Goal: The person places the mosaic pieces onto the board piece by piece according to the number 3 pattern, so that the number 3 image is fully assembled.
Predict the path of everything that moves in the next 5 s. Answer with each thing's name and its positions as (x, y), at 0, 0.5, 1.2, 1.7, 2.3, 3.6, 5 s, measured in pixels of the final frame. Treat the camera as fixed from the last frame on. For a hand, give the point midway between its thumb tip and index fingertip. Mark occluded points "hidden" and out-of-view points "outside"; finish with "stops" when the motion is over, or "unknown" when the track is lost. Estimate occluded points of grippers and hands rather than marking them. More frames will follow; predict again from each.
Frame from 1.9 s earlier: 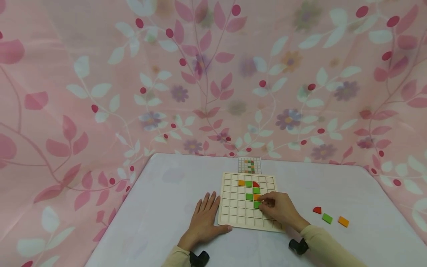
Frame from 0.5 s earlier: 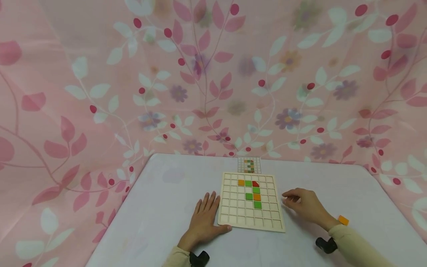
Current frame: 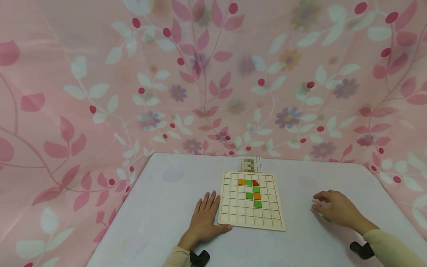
red quarter-circle mosaic piece: hidden (317, 208) (314, 208) (311, 209) (309, 208) (284, 204) (259, 211)
right hand: (312, 206) (318, 212) (316, 214) (309, 211) (308, 212) (283, 206) (258, 211)

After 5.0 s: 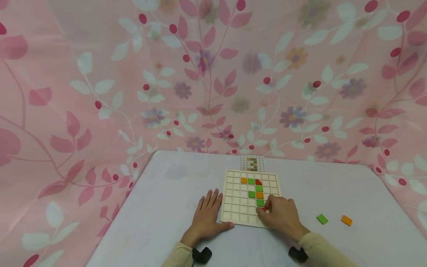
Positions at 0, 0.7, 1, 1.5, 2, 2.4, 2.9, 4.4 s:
green square mosaic piece: (322, 219) (322, 219) (322, 219) (322, 219) (322, 219) hidden hidden (313, 216)
right hand: (261, 211) (262, 214) (262, 214) (261, 215) (270, 214) (296, 211) (319, 218) (315, 221)

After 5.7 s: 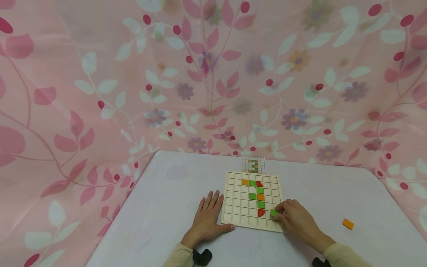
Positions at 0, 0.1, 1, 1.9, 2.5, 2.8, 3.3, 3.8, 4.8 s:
green square mosaic piece: (274, 214) (272, 213) (254, 211) stops
right hand: (274, 216) (272, 216) (254, 215) (252, 214) (253, 211) (271, 207) (316, 213) (330, 228) (347, 228)

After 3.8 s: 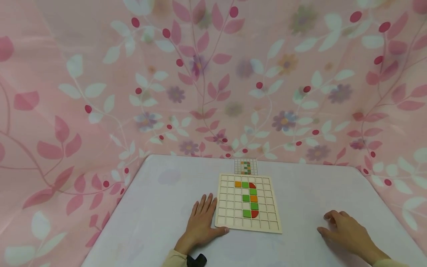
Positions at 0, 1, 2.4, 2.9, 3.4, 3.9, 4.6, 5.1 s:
orange square mosaic piece: hidden (338, 223) (314, 217) (292, 215) (273, 211) (260, 209) (240, 212) (239, 214)
right hand: (321, 226) (338, 225) (316, 220) (293, 217) (275, 213) (260, 211) (241, 216) (238, 218)

